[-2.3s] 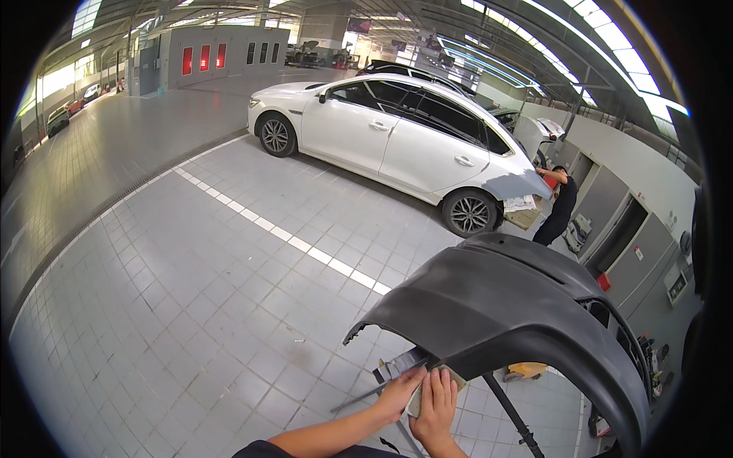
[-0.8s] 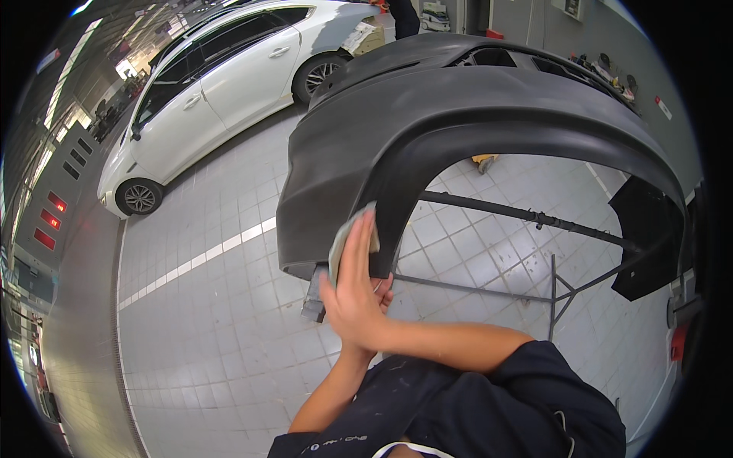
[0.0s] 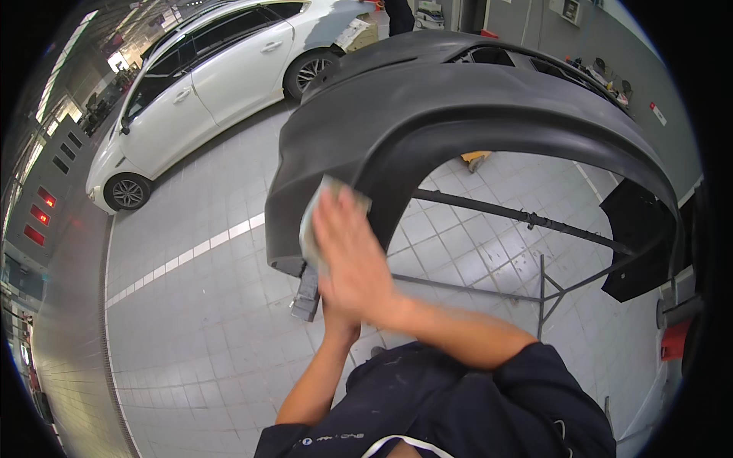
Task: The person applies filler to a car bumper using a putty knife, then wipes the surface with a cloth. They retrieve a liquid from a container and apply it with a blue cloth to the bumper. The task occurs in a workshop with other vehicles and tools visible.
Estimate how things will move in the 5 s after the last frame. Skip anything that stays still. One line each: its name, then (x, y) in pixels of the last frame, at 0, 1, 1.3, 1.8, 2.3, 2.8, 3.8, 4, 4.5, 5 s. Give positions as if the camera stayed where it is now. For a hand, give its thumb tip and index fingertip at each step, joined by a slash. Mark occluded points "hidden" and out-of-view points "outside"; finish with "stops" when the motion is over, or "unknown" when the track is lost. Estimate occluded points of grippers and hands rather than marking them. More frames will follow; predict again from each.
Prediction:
grey and teal sanding pad: (330, 220) (409, 146) (573, 131) (667, 188) (575, 116) (563, 103) (666, 189) (660, 192) (667, 212) (632, 324)
left hand: (349, 277)/(347, 259) (331, 270)/(341, 279) (318, 270)/(328, 275) (309, 272)/(318, 278) (314, 276)/(322, 278) (320, 278)/(331, 277) (523, 275)/(521, 274) (568, 241)/(554, 234) (627, 186)/(620, 196) (660, 267)/(662, 260)
right hand: (324, 268)/(327, 201) (414, 135)/(414, 111) (571, 132)/(584, 120) (667, 192)/(669, 175) (570, 133)/(576, 91) (572, 120)/(567, 100) (666, 191)/(664, 181) (650, 208)/(664, 185) (666, 222)/(671, 208) (631, 334)/(637, 323)

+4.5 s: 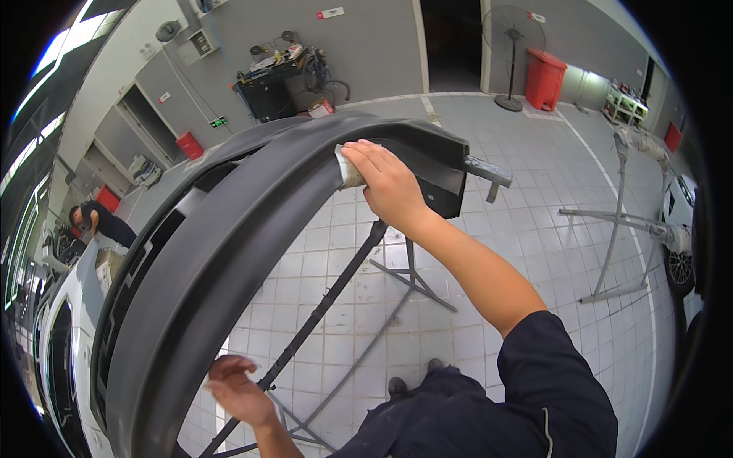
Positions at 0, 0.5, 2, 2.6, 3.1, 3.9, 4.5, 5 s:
grey and teal sanding pad: (349, 166) (489, 265) (440, 129) (372, 94) (326, 69) hidden hidden hidden
light blue cloth: hidden hidden hidden (270, 61) (270, 61) (265, 64) (305, 69) (354, 80)
left hand: (205, 382)/(235, 358) (431, 230)/(424, 214) (428, 105)/(426, 109) (370, 91)/(368, 93) (323, 84)/(318, 88) (324, 102)/(323, 107) (355, 95)/(358, 100) (370, 83)/(374, 86)
right hand: (367, 176)/(347, 154) (503, 269)/(495, 251) (447, 127)/(435, 127) (378, 92)/(373, 96) (330, 68)/(329, 69) (269, 68)/(268, 69) (257, 66)/(256, 66) (353, 71)/(356, 74)

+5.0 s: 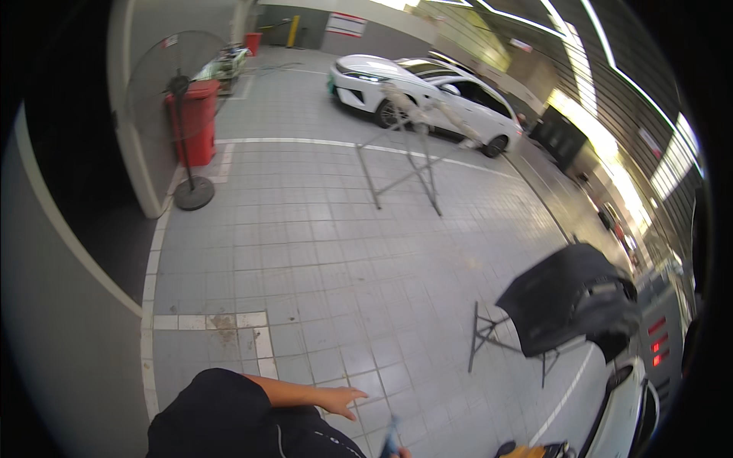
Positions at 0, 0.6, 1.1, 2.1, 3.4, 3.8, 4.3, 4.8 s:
light blue cloth: (392, 440) (367, 263) (325, 171) (301, 87) (257, 62) (267, 61) (258, 55) (242, 50)
red-labelled metal solvent can: hidden hidden hidden (221, 57) (221, 57) (221, 57) (221, 57) (237, 44)
left hand: (353, 416)/(363, 402) (368, 249)/(361, 250) (323, 171)/(316, 171) (296, 88)/(294, 89) (246, 64)/(245, 65) (235, 60)/(232, 61) (219, 62)/(213, 60) (236, 45)/(237, 42)
right hand: (395, 442)/(399, 434) (383, 267)/(379, 266) (330, 172)/(327, 172) (304, 88)/(302, 87) (256, 61)/(255, 63) (265, 57)/(265, 58) (256, 49)/(255, 51) (244, 47)/(243, 48)

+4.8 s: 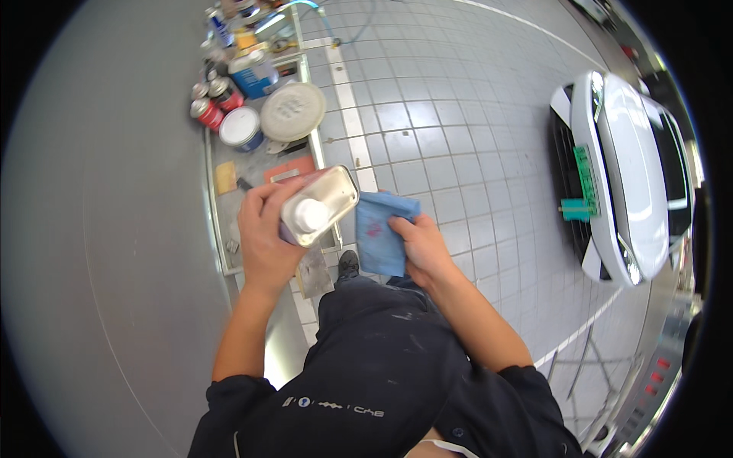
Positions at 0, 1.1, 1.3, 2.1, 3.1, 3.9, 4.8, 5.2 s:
light blue cloth: (384, 232) (416, 220) (437, 189) (458, 236) (416, 229) (396, 239) (476, 268) (524, 358)
red-labelled metal solvent can: (315, 207) (309, 207) (309, 208) (343, 197) (371, 212) (328, 186) (229, 231) hidden
left hand: (313, 224)/(297, 185) (319, 230)/(295, 188) (319, 233)/(296, 192) (353, 227)/(333, 178) (364, 236)/(365, 189) (342, 224)/(380, 207) (234, 235)/(208, 241) (420, 266)/(412, 242)
right hand: (395, 223)/(383, 201) (437, 219)/(425, 205) (464, 215)/(450, 204) (451, 189)/(439, 178) (437, 235)/(417, 222) (422, 227)/(393, 213) (507, 281)/(486, 261) (530, 366)/(528, 357)

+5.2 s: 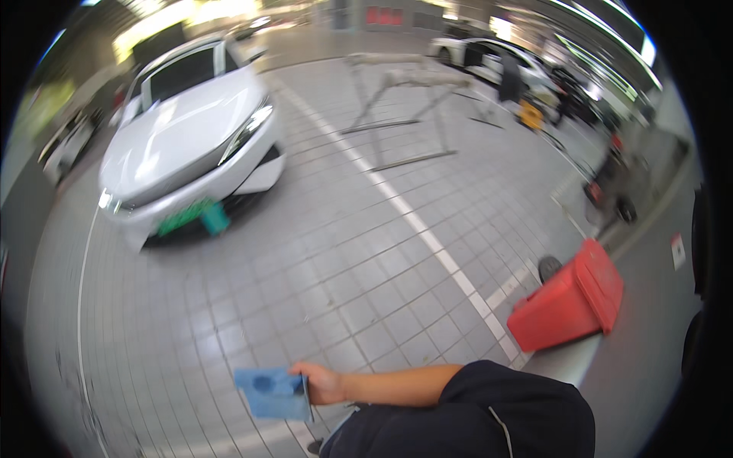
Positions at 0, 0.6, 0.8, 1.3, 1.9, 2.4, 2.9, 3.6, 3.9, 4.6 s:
light blue cloth: (274, 393) (430, 230) (478, 199) (528, 163) (515, 121) (525, 107) (513, 86) (510, 65) (506, 60) (504, 55)
left hand: (253, 454)/outside (344, 272)/(336, 266) (427, 197)/(423, 199) (517, 144)/(518, 150) (500, 119)/(499, 122) (517, 102)/(516, 103) (496, 86)/(497, 89) (494, 68)/(495, 70) (486, 66)/(487, 68) (499, 52)/(500, 55)
right hand: (290, 369)/(277, 381) (443, 225)/(431, 228) (492, 199)/(483, 198) (537, 164)/(528, 163) (522, 121)/(517, 122) (530, 108)/(525, 108) (518, 86)/(514, 85) (515, 65)/(512, 65) (509, 59)/(508, 59) (501, 56)/(504, 55)

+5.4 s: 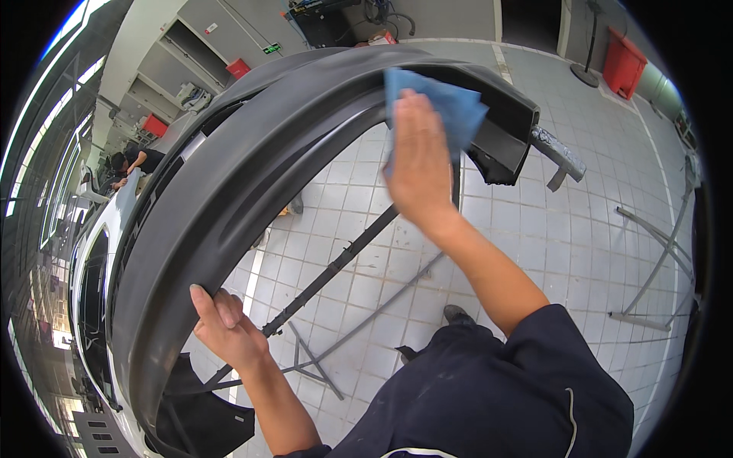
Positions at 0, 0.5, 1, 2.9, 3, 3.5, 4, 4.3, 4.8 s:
light blue cloth: (433, 118) (456, 127) (418, 103) (480, 134) (477, 132) (465, 123) (509, 158) (434, 115) (456, 127)
left hand: (194, 291)/(221, 293) (185, 290)/(208, 292) (183, 285)/(211, 307) (187, 282)/(214, 303) (188, 282)/(215, 303) (190, 282)/(218, 303) (186, 283)/(213, 308) (189, 283)/(217, 309) (190, 278)/(216, 300)
right hand: (383, 163)/(378, 113) (424, 156)/(434, 111) (404, 149)/(400, 103) (506, 175)/(532, 133) (487, 166)/(492, 124) (436, 154)/(451, 116) (502, 171)/(512, 174) (442, 132)/(454, 128) (459, 133)/(469, 130)

